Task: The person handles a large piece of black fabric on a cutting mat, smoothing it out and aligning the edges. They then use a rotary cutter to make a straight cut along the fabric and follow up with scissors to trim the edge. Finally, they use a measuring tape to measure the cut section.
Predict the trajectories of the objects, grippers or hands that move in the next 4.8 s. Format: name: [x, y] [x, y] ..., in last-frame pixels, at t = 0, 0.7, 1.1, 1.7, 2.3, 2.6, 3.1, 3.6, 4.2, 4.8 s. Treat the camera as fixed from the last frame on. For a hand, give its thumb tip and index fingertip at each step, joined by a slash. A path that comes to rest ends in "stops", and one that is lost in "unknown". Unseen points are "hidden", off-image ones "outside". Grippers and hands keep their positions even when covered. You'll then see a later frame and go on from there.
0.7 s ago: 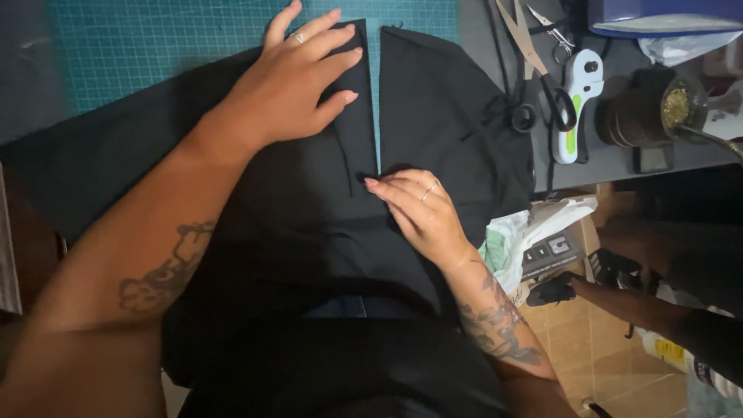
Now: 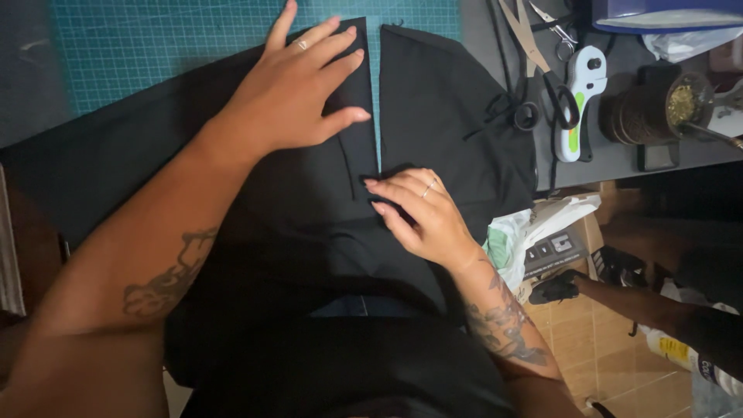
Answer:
left hand: [364, 116]/[360, 53] [374, 106]/[369, 55] [378, 117]/[368, 46] [381, 126]/[368, 44] [379, 123]/[367, 42] [377, 111]/[365, 41] [338, 39]/[309, 37] [325, 43]/[300, 58] [315, 41]/[298, 52] [319, 53]/[308, 24]
right hand: [380, 203]/[370, 186] [350, 215]/[367, 171] [346, 224]/[362, 181] [349, 238]/[356, 207] [348, 234]/[367, 201] [347, 231]/[367, 193] [355, 209]/[368, 178] [357, 48]/[387, 43] [360, 45]/[377, 48] [366, 43]/[378, 48]

